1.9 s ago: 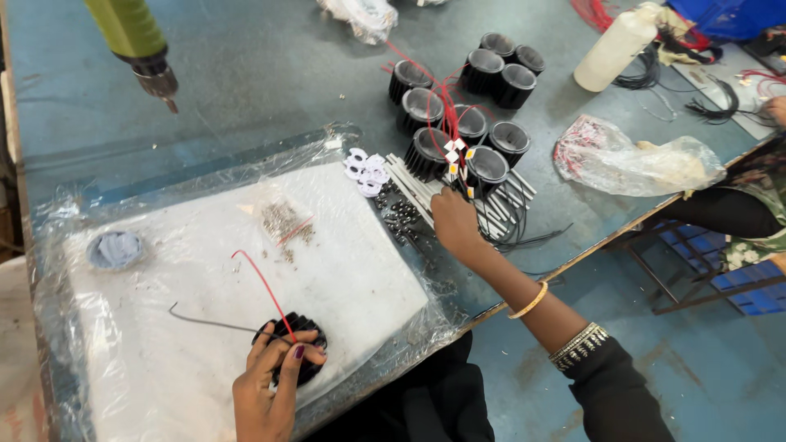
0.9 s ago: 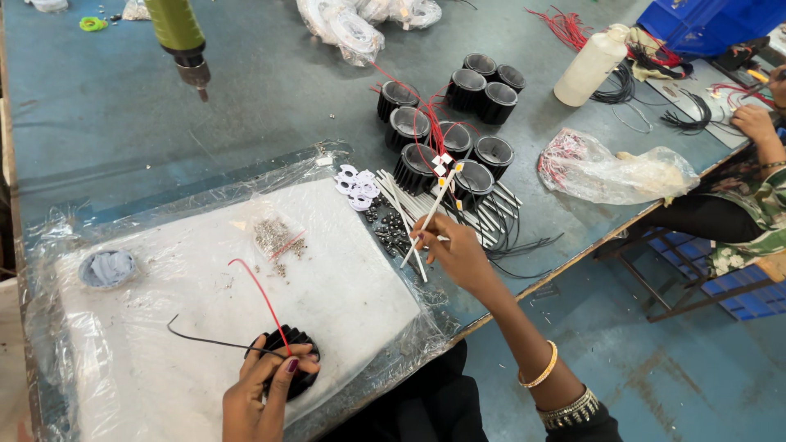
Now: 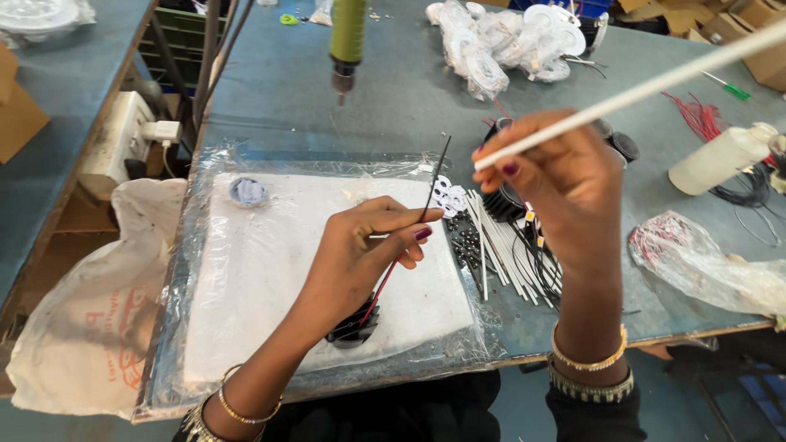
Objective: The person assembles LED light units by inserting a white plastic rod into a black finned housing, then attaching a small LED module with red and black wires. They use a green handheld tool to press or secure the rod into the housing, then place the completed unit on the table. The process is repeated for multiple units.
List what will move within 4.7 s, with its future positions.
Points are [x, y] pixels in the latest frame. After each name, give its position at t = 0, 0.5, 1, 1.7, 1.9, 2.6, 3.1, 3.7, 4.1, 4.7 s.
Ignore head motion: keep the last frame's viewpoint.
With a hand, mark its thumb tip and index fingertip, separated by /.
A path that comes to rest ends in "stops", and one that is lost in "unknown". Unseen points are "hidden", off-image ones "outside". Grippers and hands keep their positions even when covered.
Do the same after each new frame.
white plastic rod: [639, 95] [523, 47] [536, 46] [559, 54] [580, 52] [551, 66] [554, 90] [536, 103] [468, 147] [418, 270]
left hand: [420, 233]/[438, 212] [432, 232]/[449, 216] [433, 234]/[453, 220] [438, 236]/[454, 224] [439, 237]/[455, 225] [433, 238]/[446, 226] [423, 234]/[404, 211] [380, 287]/[390, 282] [380, 308]/[387, 301] [373, 358]/[325, 267]
right hand: [506, 159]/[507, 142] [477, 118]/[469, 75] [487, 113]/[481, 77] [510, 134]/[487, 104] [515, 134]/[495, 104] [475, 175]/[462, 156] [445, 228]/[435, 220] [422, 241]/[416, 233] [398, 269]/[395, 262] [369, 325]/[365, 322]

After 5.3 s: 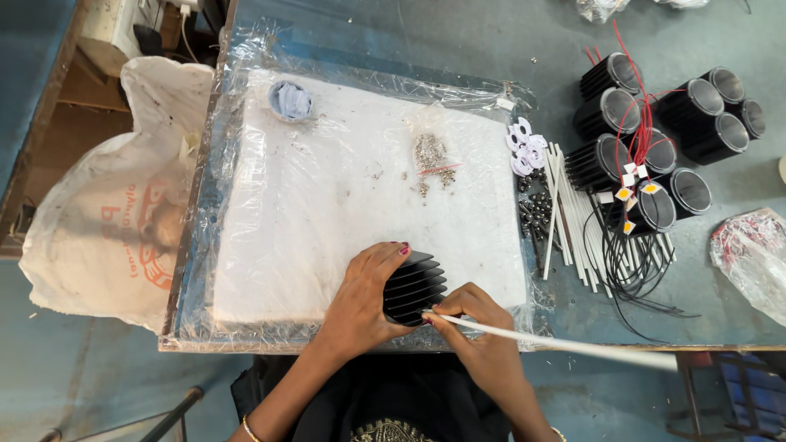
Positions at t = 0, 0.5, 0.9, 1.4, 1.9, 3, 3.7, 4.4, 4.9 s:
black finned LED housing with wires: [413, 290] [413, 287] [414, 287] [414, 288] [414, 286] [439, 325] [434, 322] [393, 318] [362, 326]
white plastic rod: [540, 341] [545, 337] [546, 335] [533, 286] [545, 339] [470, 253] [457, 225] [438, 224] [451, 248]
left hand: [423, 322]/[406, 251] [426, 321]/[407, 248] [425, 321]/[409, 247] [425, 319]/[411, 248] [427, 320]/[414, 248] [452, 325]/[428, 259] [414, 319]/[417, 267] [383, 307]/[387, 272] [346, 305]/[361, 282]
right hand: [430, 318]/[436, 312] [443, 314]/[448, 309] [453, 318]/[443, 311] [440, 298]/[450, 313] [441, 310]/[443, 304] [442, 384]/[454, 276] [460, 306]/[442, 280] [476, 248]/[433, 229] [522, 208]/[510, 209]

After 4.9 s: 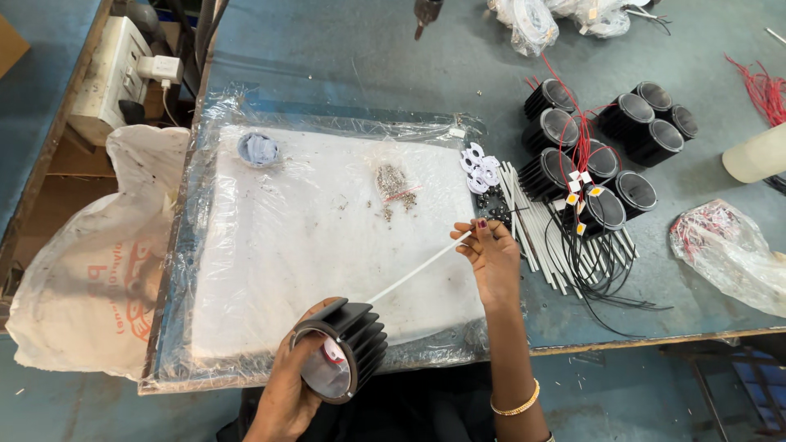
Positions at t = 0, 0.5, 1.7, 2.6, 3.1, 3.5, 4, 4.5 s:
black finned LED housing with wires: [340, 350] [368, 346] [384, 333] [386, 334] [344, 324] [333, 327] [333, 314] [378, 267]
white plastic rod: [421, 266] [447, 270] [468, 267] [457, 272] [475, 314] [464, 353] [391, 361] [434, 329]
left hand: [322, 331]/[338, 308] [353, 330]/[363, 301] [367, 339]/[384, 298] [371, 318]/[386, 291] [333, 309]/[371, 298] [331, 309]/[366, 302] [338, 306]/[364, 284] [354, 292]/[359, 267]
right hand: [484, 222]/[474, 225] [500, 224]/[495, 237] [525, 224]/[519, 238] [483, 266]/[471, 266] [397, 309]/[395, 302] [385, 320]/[381, 315] [340, 366]/[368, 305] [372, 313]/[411, 259]

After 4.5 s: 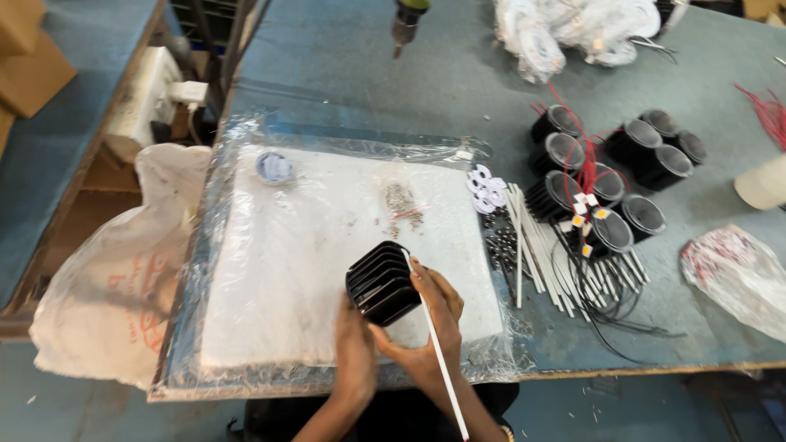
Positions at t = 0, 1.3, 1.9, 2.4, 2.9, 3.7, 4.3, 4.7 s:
black finned LED housing with wires: [383, 284] [385, 308] [384, 309] [388, 309] [389, 306] [393, 305] stops
white plastic rod: [437, 347] [405, 365] [411, 362] [413, 366] [416, 365] [416, 343] [421, 351] [424, 355]
green electric screwdriver: [408, 17] [408, 17] [408, 17] [408, 17] [408, 17] [408, 17] outside [516, 164]
small black clip with screw: hidden [500, 229] [392, 277] [394, 276] [396, 282] [401, 279] [406, 280] [408, 282]
left hand: [360, 309]/[365, 284] [380, 347]/[397, 308] [384, 344]/[401, 304] [386, 345]/[402, 304] [389, 316]/[397, 289] [396, 289]/[401, 277] [401, 290]/[405, 277] [402, 295]/[407, 281]
right hand: [377, 330]/[416, 276] [488, 224]/[495, 224] [408, 288]/[402, 278] [413, 289]/[401, 281] [422, 294]/[405, 288] [417, 279]/[407, 272] outside [639, 192]/[497, 189]

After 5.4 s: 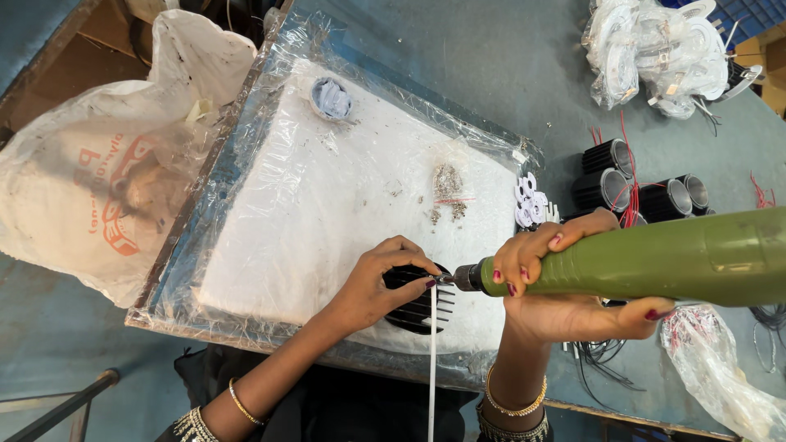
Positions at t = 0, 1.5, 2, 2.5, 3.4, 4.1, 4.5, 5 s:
green electric screwdriver: [651, 260] [632, 248] [610, 245] [587, 249] [616, 262] [611, 270] [634, 257] [630, 247]
left hand: [428, 288]/[437, 276] [430, 288]/[438, 277] [432, 333]/[429, 258] [424, 344]/[428, 258] [422, 342]/[426, 269] stops
right hand: [691, 317]/[564, 253] [664, 306]/[551, 242] [529, 226]/[550, 225] [505, 238]/[527, 233] [548, 245]/[566, 241] [528, 254]/[550, 245] [694, 299]/[629, 204] [700, 298]/[583, 235]

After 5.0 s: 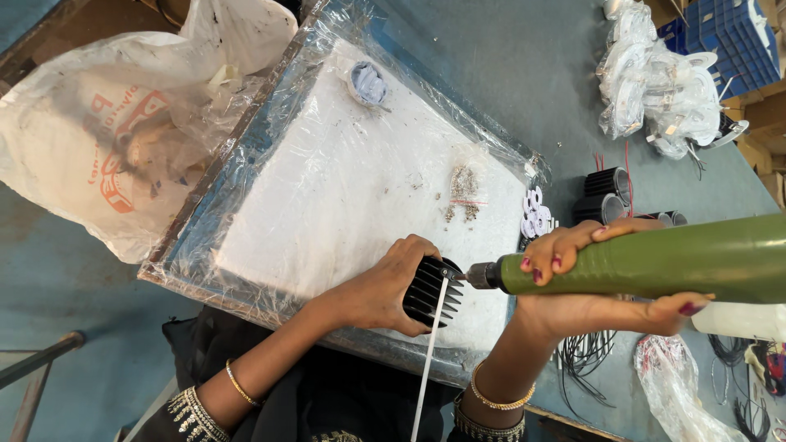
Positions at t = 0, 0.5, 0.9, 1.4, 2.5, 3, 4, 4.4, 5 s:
green electric screwdriver: [657, 262] [639, 264] [632, 279] [631, 278] [624, 271] [620, 270] [641, 279] [632, 285] [744, 176]
right hand: [706, 317]/[598, 249] [689, 313]/[587, 246] [569, 243]/[605, 243] [584, 246]/[601, 241] [674, 326]/[578, 253] [662, 322]/[572, 252] [707, 333]/[590, 263] [673, 348]/[575, 256] outside/[709, 182]

